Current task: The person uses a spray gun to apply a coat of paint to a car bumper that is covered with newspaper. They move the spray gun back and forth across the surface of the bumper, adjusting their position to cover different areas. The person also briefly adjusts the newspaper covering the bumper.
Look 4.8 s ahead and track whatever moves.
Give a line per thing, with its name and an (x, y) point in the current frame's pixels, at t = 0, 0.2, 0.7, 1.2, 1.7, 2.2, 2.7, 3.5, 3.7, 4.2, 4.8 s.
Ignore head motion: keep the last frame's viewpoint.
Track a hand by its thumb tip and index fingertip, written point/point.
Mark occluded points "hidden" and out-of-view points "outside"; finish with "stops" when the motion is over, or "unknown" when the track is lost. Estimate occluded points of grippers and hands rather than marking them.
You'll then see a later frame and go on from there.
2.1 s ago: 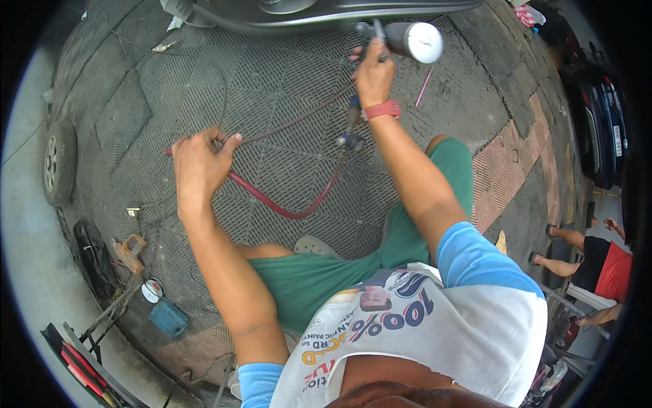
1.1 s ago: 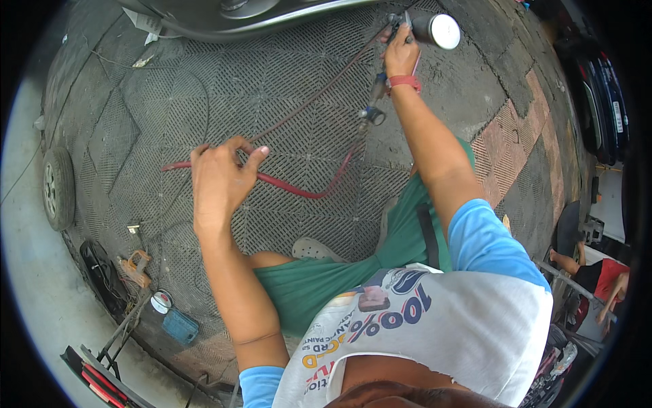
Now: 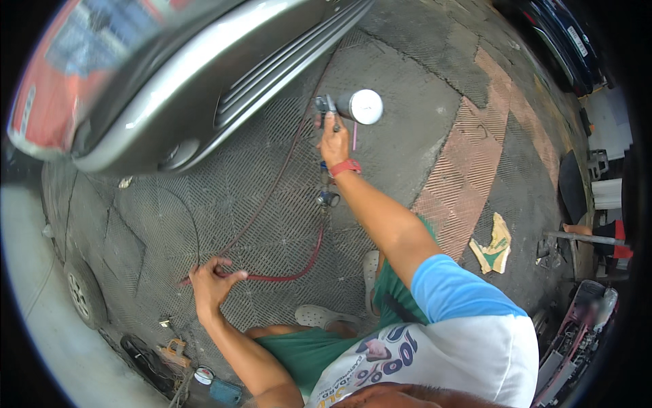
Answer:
metal paint spray gun with cup: (335, 106) (416, 82) (399, 44) outside outside outside outside outside outside outside (419, 4)
red air hose: (253, 277) (250, 312) (313, 327) (447, 201) (523, 139) (478, 62) (435, 76) (444, 81) (446, 68) (435, 60) (414, 115)
left hand: (243, 273)/(226, 266) (247, 320)/(231, 313) (307, 330)/(273, 332) (453, 212)/(421, 221) (528, 140)/(521, 150) (484, 63)/(479, 71) (437, 76)/(424, 80) (448, 83)/(434, 86) (451, 71)/(436, 73) (443, 63)/(430, 67) (404, 97)/(392, 117)
right hand: (330, 112)/(321, 114) (413, 81)/(396, 87) (398, 44)/(383, 50) outside/(422, 2) outside outside outside outside outside outside (426, 10)/(410, 13)

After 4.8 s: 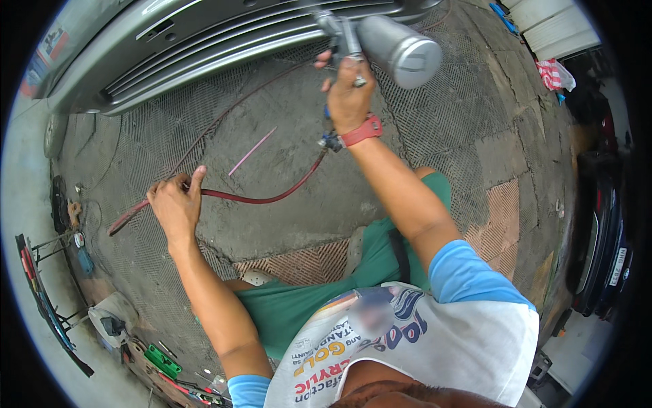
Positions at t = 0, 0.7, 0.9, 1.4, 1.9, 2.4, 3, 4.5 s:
metal paint spray gun with cup: (352, 41) (449, 34) (456, 33) (242, 68) (136, 111) (214, 56) (423, 9) (145, 160)
red air hose: (214, 194) (272, 171) (252, 164) (167, 203) (128, 249) (148, 219) (248, 179) (138, 255)
left hand: (204, 169)/(185, 180) (266, 173)/(242, 170) (242, 168)/(221, 170) (152, 181)/(148, 191) (99, 241)/(107, 247) (121, 188)/(125, 194) (247, 162)/(229, 167) (115, 235)/(121, 246)
right hand: (348, 56)/(327, 51) (446, 37)/(425, 32) (457, 34)/(438, 28) (233, 85)/(232, 74) (118, 120)/(121, 106) (196, 63)/(200, 69) (425, 9)/(408, 21) (99, 120)/(105, 108)

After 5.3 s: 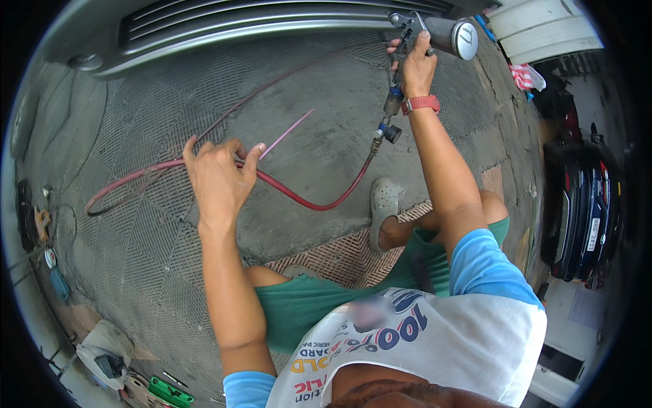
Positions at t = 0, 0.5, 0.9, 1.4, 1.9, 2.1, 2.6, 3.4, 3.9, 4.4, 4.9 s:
metal paint spray gun with cup: (421, 29) (476, 36) (466, 37) (289, 20) (164, 70) (178, 61) (170, 63) (194, 46) (415, 36) (480, 42) (474, 37)
red air hose: (265, 176) (330, 143) (302, 148) (177, 227) (155, 284) (158, 274) (177, 245) (175, 258) (284, 187) (329, 160) (301, 151)
left hand: (262, 146)/(237, 155) (324, 132)/(300, 132) (299, 130)/(273, 135) (150, 188)/(143, 204) (116, 262)/(125, 276) (129, 255)/(130, 268) (188, 234)/(173, 238) (140, 220)/(136, 236) (280, 164)/(258, 167) (323, 149)/(304, 150) (291, 137)/(274, 143)
right hand: (425, 32)/(401, 36) (479, 35)/(461, 37) (467, 36)/(448, 38) (282, 28)/(269, 40) (152, 56)/(149, 61) (159, 64)/(160, 53) (145, 67)/(149, 51) (185, 44)/(180, 52) (422, 41)/(399, 43) (479, 40)/(463, 41) (477, 35)/(457, 29)

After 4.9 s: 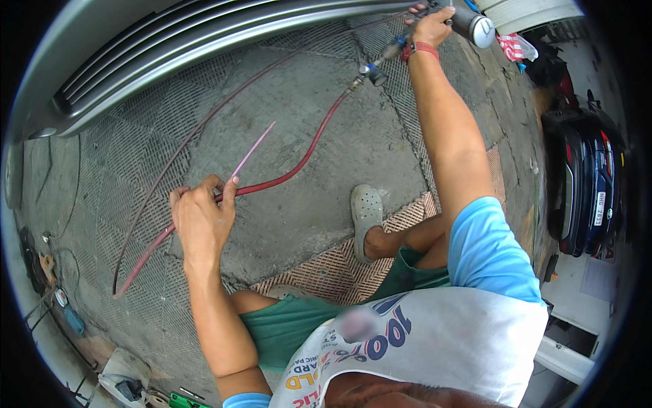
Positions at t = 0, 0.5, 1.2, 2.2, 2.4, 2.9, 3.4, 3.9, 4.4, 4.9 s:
metal paint spray gun with cup: (448, 10) (404, 9) (81, 139) (431, 8) (448, 6) (384, 25) (139, 107) (105, 143) (323, 51) (428, 28)
red air hose: (247, 190) (229, 213) (158, 295) (276, 201) (291, 193) (223, 220) (159, 313) (160, 326) (162, 267) (297, 210)
left hand: (232, 179)/(219, 185) (217, 196)/(203, 202) (139, 278)/(136, 285) (266, 174)/(250, 181) (281, 171)/(266, 183) (209, 192)/(197, 199) (138, 300)/(134, 305) (138, 314)/(136, 319) (216, 244)/(201, 241) (293, 194)/(275, 198)
right hand: (452, 8)/(427, 4) (412, 17)/(384, 20) (77, 135)/(85, 128) (436, 7)/(415, 18) (453, 3)/(434, 14) (389, 23)/(370, 39) (121, 113)/(134, 111) (84, 143)/(90, 145) (322, 53)/(308, 63) (436, 29)/(413, 39)

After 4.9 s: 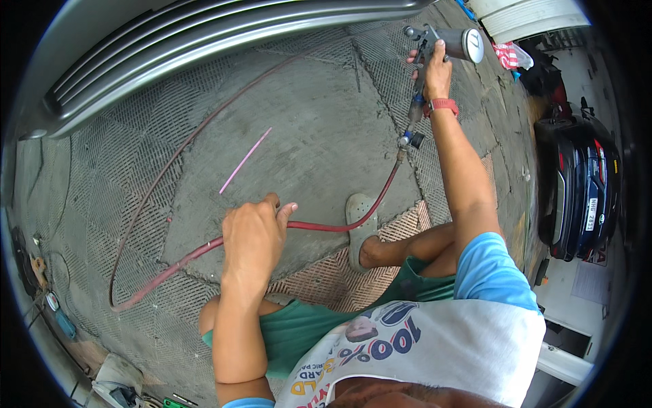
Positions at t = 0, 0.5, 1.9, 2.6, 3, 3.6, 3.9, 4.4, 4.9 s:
metal paint spray gun with cup: (432, 39) (454, 49) (119, 128) (379, 66) (430, 50) (204, 105) (123, 144) (125, 145) (62, 157)
red air hose: (295, 224) (290, 199) (163, 330) (283, 229) (299, 190) (193, 342) (196, 358) (171, 366) (163, 354)
left hand: (291, 208)/(273, 211) (279, 203)/(264, 209) (143, 329)/(141, 333) (274, 224)/(256, 223) (294, 202)/(278, 212) (188, 342)/(181, 347) (199, 360)/(192, 363) (174, 374)/(173, 378) (166, 361)/(162, 363)
right hand: (440, 40)/(416, 49) (456, 45)/(438, 48) (112, 139)/(112, 146) (386, 68)/(361, 67) (436, 48)/(418, 45) (210, 105)/(196, 113) (120, 149)/(124, 142) (112, 155)/(122, 138) (47, 175)/(52, 164)

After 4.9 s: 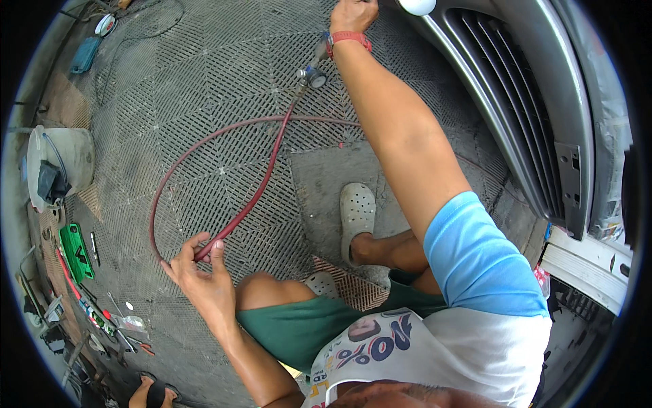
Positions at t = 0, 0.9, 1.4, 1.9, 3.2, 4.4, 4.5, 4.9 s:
metal paint spray gun with cup: (387, 3) (505, 225) (532, 352) (539, 365) (586, 283) (540, 231) (541, 231) (527, 229)
red air hose: (225, 233) (213, 315) hidden hidden (386, 394) (468, 266) (467, 263) (436, 256)
left hand: (221, 244)/(206, 239) (201, 312)/(183, 290) (493, 396)/(479, 382) (507, 389)/(503, 386) (479, 403)/(473, 406) (526, 294)/(525, 295) stops
right hand: outside (515, 217)/(494, 218) (544, 366)/(530, 341) (549, 378)/(542, 367) (589, 287)/(582, 277) (541, 233)/(535, 226) (542, 233)/(536, 225) (528, 234)/(520, 228)

